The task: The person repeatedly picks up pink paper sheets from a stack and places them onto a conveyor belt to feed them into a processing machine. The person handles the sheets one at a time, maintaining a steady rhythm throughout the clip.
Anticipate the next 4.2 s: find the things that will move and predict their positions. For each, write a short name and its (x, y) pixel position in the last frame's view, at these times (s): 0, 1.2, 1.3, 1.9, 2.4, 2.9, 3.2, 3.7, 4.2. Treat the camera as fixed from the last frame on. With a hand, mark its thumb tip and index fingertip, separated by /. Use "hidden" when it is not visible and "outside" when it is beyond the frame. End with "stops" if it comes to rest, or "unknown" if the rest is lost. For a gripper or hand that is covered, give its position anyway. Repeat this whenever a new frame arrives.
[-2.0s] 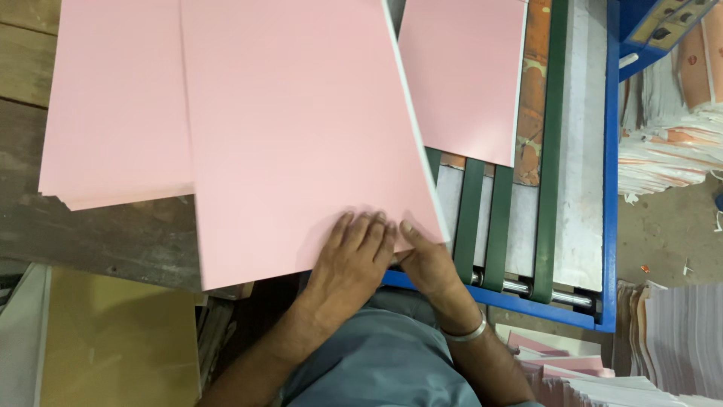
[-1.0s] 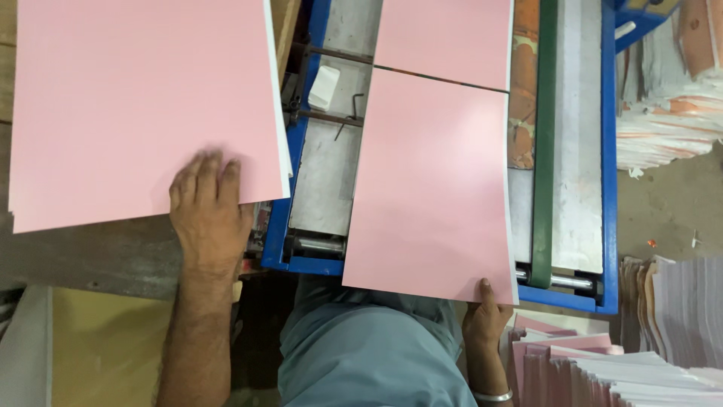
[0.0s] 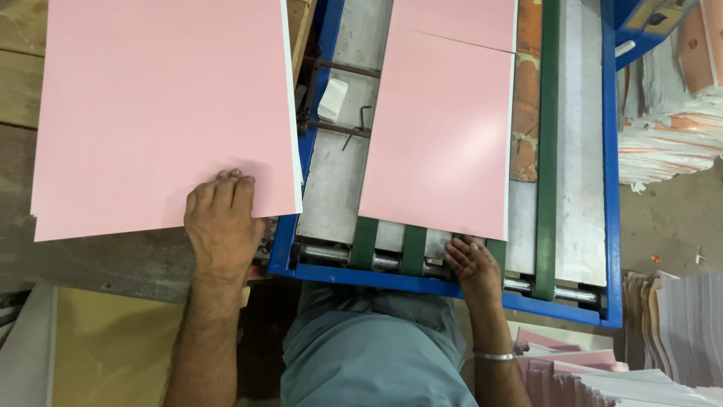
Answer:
pink paper sheet: (167, 113) (277, 153) (320, 145) (439, 189) (451, 186) (466, 163) (523, 141) stops
pink paper sheet: hidden (102, 129) (102, 129) (166, 112) (177, 111) (180, 116) (196, 103) (194, 99) (202, 86)
left hand: (247, 203)/(248, 179) (374, 261)/(366, 223) (348, 244)/(333, 205) (258, 190)/(258, 170) (253, 186)/(249, 173) (252, 192)/(248, 175) (249, 186)/(246, 175) (242, 193)/(241, 178) (241, 195)/(232, 171)
right hand: (475, 245)/(466, 238) (420, 226)/(416, 210) (454, 221)/(455, 206) (501, 272)/(504, 264) (492, 279)/(494, 275) (486, 240)/(477, 235) (438, 316)/(431, 308) (430, 324)/(433, 325) (422, 336)/(427, 338)

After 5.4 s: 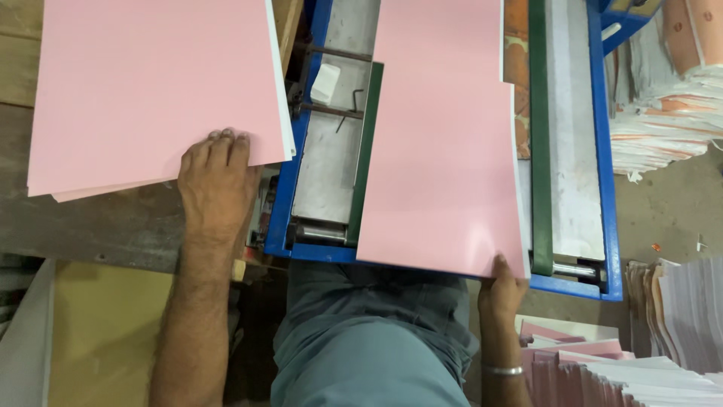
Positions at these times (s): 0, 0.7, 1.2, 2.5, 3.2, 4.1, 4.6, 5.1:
pink paper sheet: (443, 172) (440, 121) (442, 13) (442, 13) (442, 13) (442, 13) hidden hidden
pink paper sheet: (158, 85) (166, 73) (166, 73) (285, 93) (432, 151) (448, 108) (440, 70) (440, 70)
pink paper sheet: hidden hidden hidden (98, 95) (150, 84) (175, 57) (172, 56) (215, 89)
left hand: (257, 160)/(242, 136) (251, 159)/(244, 144) (244, 158)/(240, 147) (356, 218)/(348, 176) (250, 167)/(243, 141) (258, 168)/(251, 142) (234, 165)/(233, 138) (303, 186)/(307, 156)
right hand: (500, 256)/(504, 248) (495, 205)/(498, 202) (470, 228)/(461, 221) (424, 186)/(418, 174) (501, 254)/(505, 254) (487, 210)/(481, 206) (475, 237)/(463, 230) (410, 214)/(394, 201)

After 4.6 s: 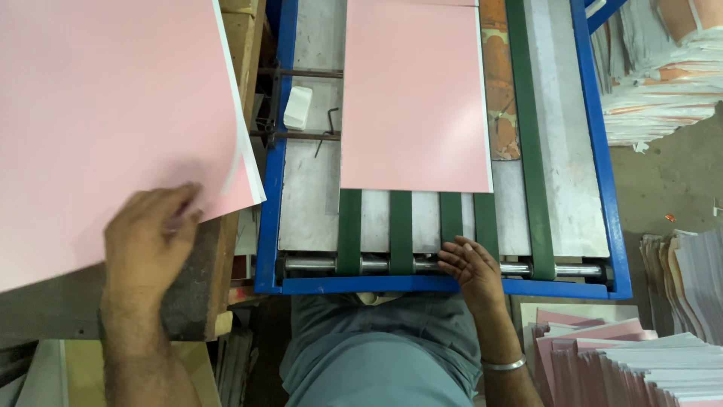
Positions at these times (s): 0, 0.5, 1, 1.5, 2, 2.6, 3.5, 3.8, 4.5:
pink paper sheet: (119, 124) (162, 159) (383, 132) (414, 189) (410, 174) (406, 128) (385, 87) stops
pink paper sheet: hidden outside outside (42, 181) (105, 155) (99, 148) (145, 169) (245, 161) (415, 190)
pink paper sheet: hidden hidden hidden hidden hidden hidden (8, 167) (8, 167) (106, 135)
left hand: (206, 218)/(201, 191) (280, 229)/(279, 199) (251, 227)/(255, 160) (231, 218)/(220, 169) (230, 235)/(221, 208) (234, 224)/(218, 195) (278, 249)/(276, 215) (332, 274)/(311, 223) (227, 213)/(223, 191)
right hand: (469, 246)/(457, 238) (395, 238)/(379, 225) (479, 200)/(480, 190) (497, 262)/(499, 253) (488, 256)/(489, 252) (471, 226)/(463, 220) (400, 250)/(386, 234) (417, 221)/(418, 207) (493, 271)/(495, 262)

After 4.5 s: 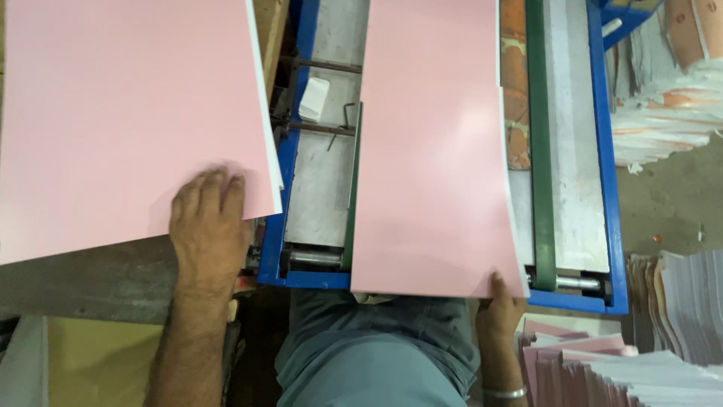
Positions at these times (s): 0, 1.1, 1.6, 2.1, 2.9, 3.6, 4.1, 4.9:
pink paper sheet: (435, 190) (491, 157) (415, 31) (415, 31) (415, 31) (415, 31) (415, 31) hidden
pink paper sheet: (133, 113) (251, 87) (275, 115) (298, 142) (433, 135) (417, 186) (422, 161) (422, 40)
pink paper sheet: hidden hidden hidden hidden (123, 114) (128, 131) stops
left hand: (239, 201)/(236, 178) (248, 202)/(246, 166) unknown
right hand: (499, 274)/(500, 266) (471, 236)/(462, 232) (456, 261)/(445, 254) (431, 253)/(420, 241) (499, 219)/(505, 210) (489, 282)/(490, 276) (486, 239)/(487, 231) (467, 251)/(454, 242)

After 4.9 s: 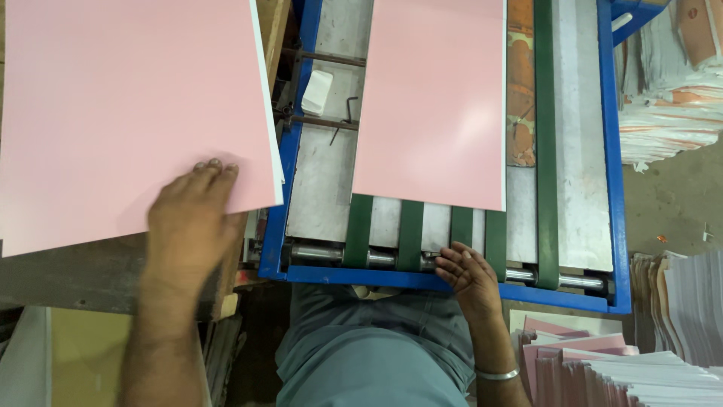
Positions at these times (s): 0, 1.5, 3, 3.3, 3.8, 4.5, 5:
pink paper sheet: (136, 113) (414, 210) (441, 102) stops
pink paper sheet: hidden (139, 121) (142, 105) (177, 119) (364, 153) (429, 204) (433, 195)
pink paper sheet: hidden hidden hidden hidden (106, 120) (130, 119) (143, 110)
left hand: (236, 212)/(231, 171) (233, 192)/(236, 167) (239, 211)/(239, 174) (267, 218)/(267, 178) (305, 224)/(282, 181) (237, 188)/(231, 165) (238, 190)/(233, 169)
right hand: (468, 253)/(455, 244) (494, 292)/(497, 285) (476, 263)/(465, 252) (435, 248)/(420, 231) (468, 225)/(469, 211) (493, 290)/(494, 282) (496, 298)/(489, 301)

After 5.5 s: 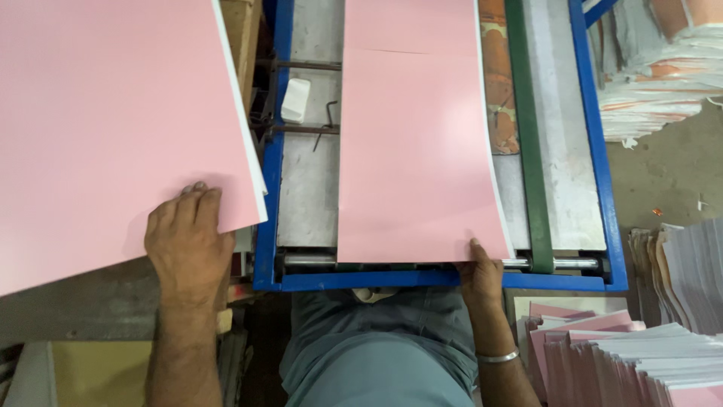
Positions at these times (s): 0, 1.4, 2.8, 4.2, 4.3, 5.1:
pink paper sheet: (418, 156) (417, 54) (417, 54) (417, 54) (417, 54) hidden
pink paper sheet: (119, 124) (268, 141) (417, 183) (399, 102) stops
pink paper sheet: hidden outside (110, 141) (176, 152) (212, 161) (424, 161)
left hand: (218, 212)/(212, 190) (364, 276)/(354, 232) (220, 206)/(216, 190) (287, 239)/(287, 200) (338, 253)/(337, 214) (224, 203)/(209, 185)
right hand: (474, 240)/(473, 232) (381, 237)/(369, 226) (494, 274)/(490, 273) (403, 251)/(384, 237) (384, 253)/(363, 242) (497, 233)/(499, 225)

